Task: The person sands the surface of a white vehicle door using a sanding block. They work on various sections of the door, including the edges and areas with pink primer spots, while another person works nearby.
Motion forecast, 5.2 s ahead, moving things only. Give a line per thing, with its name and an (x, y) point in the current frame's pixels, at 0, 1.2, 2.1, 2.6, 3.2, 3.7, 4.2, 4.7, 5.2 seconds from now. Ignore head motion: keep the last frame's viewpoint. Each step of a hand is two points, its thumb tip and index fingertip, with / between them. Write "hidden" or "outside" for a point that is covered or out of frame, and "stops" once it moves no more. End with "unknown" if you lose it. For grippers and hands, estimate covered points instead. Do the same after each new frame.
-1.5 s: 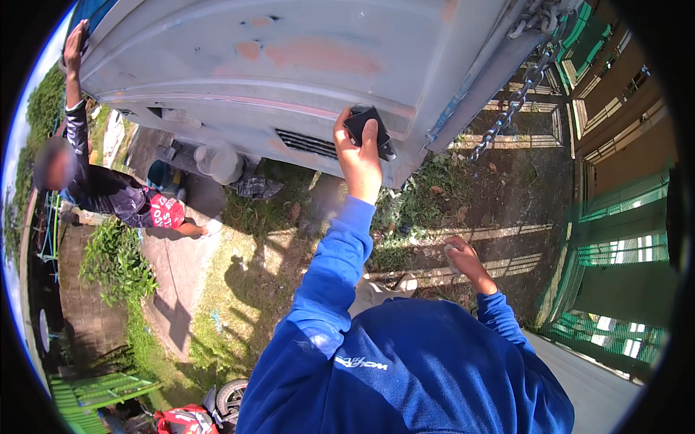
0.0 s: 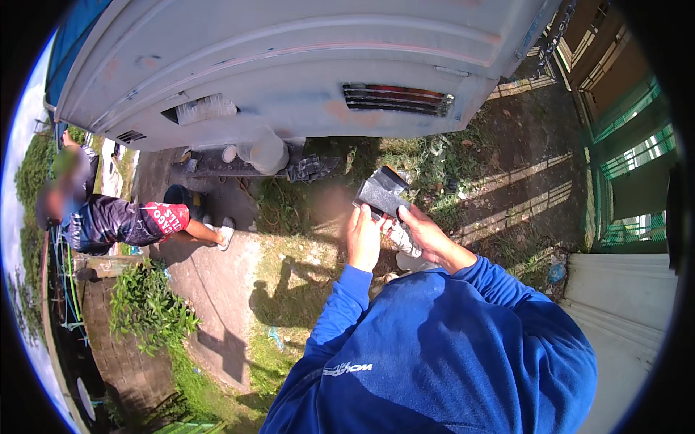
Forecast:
black and yellow sanding block: (383, 193) (370, 164) (431, 247) (436, 170) (420, 10) (421, 3) (408, 12) (452, 11) (475, 13)
crumpled white rag: (401, 238) hidden hidden hidden hidden hidden hidden outside outside
left hand: (362, 204)/(374, 200) (358, 160)/(364, 160) (282, 158)/(281, 153) (268, 168)/(271, 168) outside outside outside outside outside
right hand: (400, 206)/(388, 206) (379, 140)/(370, 148) (426, 244)/(431, 247) (393, 317)/(396, 321) (411, 12)/(440, 13) (403, 5)/outside (393, 16)/(414, 7) (441, 7)/(464, 10) (455, 6)/(480, 10)

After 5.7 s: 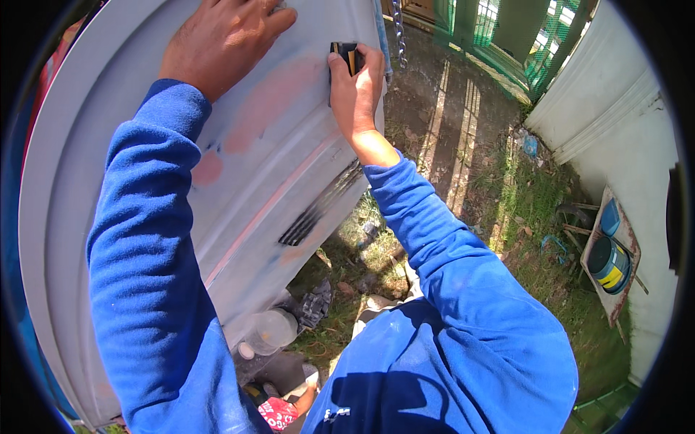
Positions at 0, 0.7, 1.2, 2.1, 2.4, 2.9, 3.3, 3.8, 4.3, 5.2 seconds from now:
black and yellow sanding block: (345, 59) (337, 52) (273, 135) (282, 115) (267, 107) (265, 97) (309, 61) (220, 169) (244, 129) (344, 66)
crumpled white rag: (278, 8) (273, 11) (279, 8) (203, 72) (184, 95) (145, 143) (145, 136) (154, 126) (149, 132) (138, 181)
left hand: (277, 26)/(281, 19) (263, 28)/(282, 11) (273, 27)/(282, 16) (265, 36)/(271, 25) (176, 112)/(191, 94) (152, 149)/(159, 133) (151, 146)/(160, 128) (156, 139)/(165, 121) (152, 145)/(161, 125) (158, 188)/(161, 158)
right hand: (326, 73)/(350, 55) (309, 77)/(334, 51) (278, 143)/(281, 113) (275, 123)/(294, 92) (265, 113)/(282, 82) (254, 122)/(260, 92) (275, 91)/(294, 62) (237, 161)/(237, 134) (245, 136)/(253, 105) (318, 76)/(342, 56)

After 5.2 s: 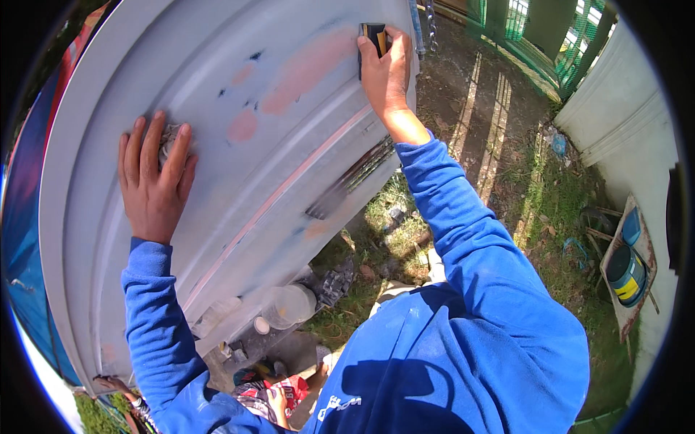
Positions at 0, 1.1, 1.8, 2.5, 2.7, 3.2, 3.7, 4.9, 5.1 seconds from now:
black and yellow sanding block: (374, 43) (458, 212) (478, 216) (413, 228) (365, 241) (296, 305) (311, 303) (286, 305) (286, 305)
crumpled white rag: (168, 142) (289, 175) (297, 200) (305, 222) (353, 281) hidden hidden (385, 265) (417, 256)
dark sandpaper sheet: hidden hidden hidden hidden hidden hidden hidden (375, 234) (411, 217)
left hand: (187, 151)/(194, 119) (292, 198)/(298, 173) (366, 158)/(336, 129) (304, 235)/(293, 205) (341, 259)/(343, 247) (290, 302)/(285, 309) (303, 297)/(307, 303) (360, 249)/(373, 240) (398, 231)/(408, 229)
right hand: (349, 52)/(371, 35) (455, 218)/(459, 202) (472, 215)/(475, 199) (396, 224)/(398, 201) (344, 249)/(347, 226) (351, 291)/(356, 275) (479, 327)/(487, 326) (380, 230)/(372, 230) (413, 206)/(403, 204)

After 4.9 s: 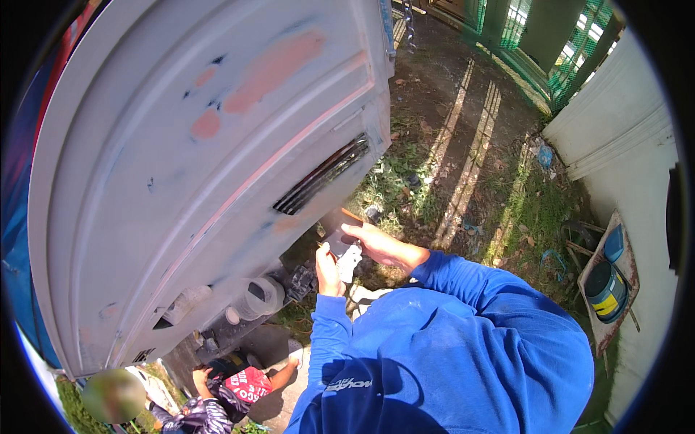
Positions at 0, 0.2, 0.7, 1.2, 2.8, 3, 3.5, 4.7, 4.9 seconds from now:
crumpled white rag: (349, 261) (381, 256) (387, 254) (359, 244) (315, 302) (307, 311) (323, 273) (303, 292) (314, 282)
dark sandpaper sheet: (341, 230) (379, 216) (390, 224) (365, 222) (295, 156) (329, 131) (290, 160) (386, 96) (279, 169)
left hand: (325, 244)/(339, 236) (364, 229)/(375, 227) (383, 235)/(387, 226) (355, 229)/(355, 226) (310, 296)/(310, 286) (305, 298)/(305, 288) (316, 265)/(316, 256) (301, 280)/(303, 270) (308, 269)/(310, 261)
right hand: (346, 226)/(338, 226) (380, 205)/(372, 203) (403, 238)/(382, 201) (366, 233)/(359, 219) (307, 155)/(294, 147) (303, 154)/(291, 145) (284, 172)/(275, 165) (351, 119)/(341, 111) (271, 189)/(262, 181)

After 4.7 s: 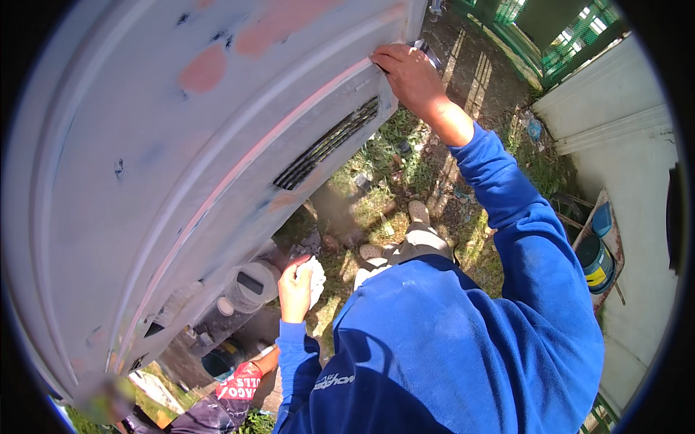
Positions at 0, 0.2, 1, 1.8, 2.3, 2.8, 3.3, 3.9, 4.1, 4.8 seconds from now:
crumpled white rag: (314, 280) (325, 266) (314, 291) (271, 325) (178, 284) (205, 219) (267, 116) hidden hidden hidden
dark sandpaper sheet: (417, 56) (287, 137) (226, 200) (241, 189) (208, 224) (437, 180) (477, 168) (473, 174) (439, 162) (238, 168)
left hand: (311, 266)/(311, 254) (317, 252)/(317, 243) (302, 274)/(302, 265) (254, 310)/(255, 302) (177, 283)/(153, 279) (250, 200)/(224, 182) (262, 150)/(270, 126) (383, 65)/(385, 54) (315, 109)/(318, 99) (248, 292)/(247, 282)
right hand: (374, 78)/(361, 68) (277, 163)/(264, 153) (224, 218)/(212, 207) (236, 210)/(217, 199) (211, 235)/(195, 226) (439, 186)/(435, 180) (487, 168)/(487, 165) (473, 188)/(468, 183) (439, 177)/(431, 170) (214, 183)/(246, 154)

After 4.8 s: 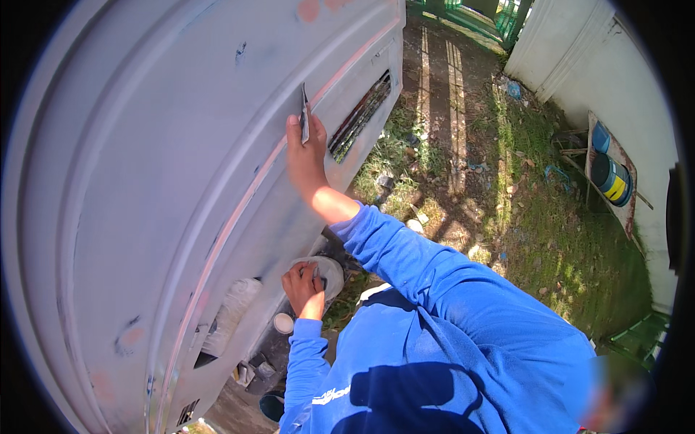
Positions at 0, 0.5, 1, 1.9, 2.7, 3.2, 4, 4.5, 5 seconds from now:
crumpled white rag: hidden (307, 288) (306, 285) (306, 282) (311, 285) (321, 281) (400, 213) (445, 171) (524, 138)
dark sandpaper sheet: (305, 114) (295, 131) (289, 101) (279, 125) (312, 96) (382, 24) (378, 169) (419, 152) (350, 54)
left hand: (315, 277)/(314, 265) (309, 297)/(309, 287) (310, 293)/(309, 283) (310, 292)/(309, 281) (314, 294)/(312, 283) (323, 286)/(321, 274) (352, 157)/(371, 154) (417, 145)/(413, 142) (344, 57)/(343, 48)
right hand: (286, 125)/(308, 108) (290, 124)/(311, 111) (272, 121)/(302, 97) (268, 136)/(297, 105) (302, 103)/(315, 88) (365, 32)/(370, 33) (390, 189)/(375, 160) (445, 155)/(433, 165) (520, 136)/(519, 140)

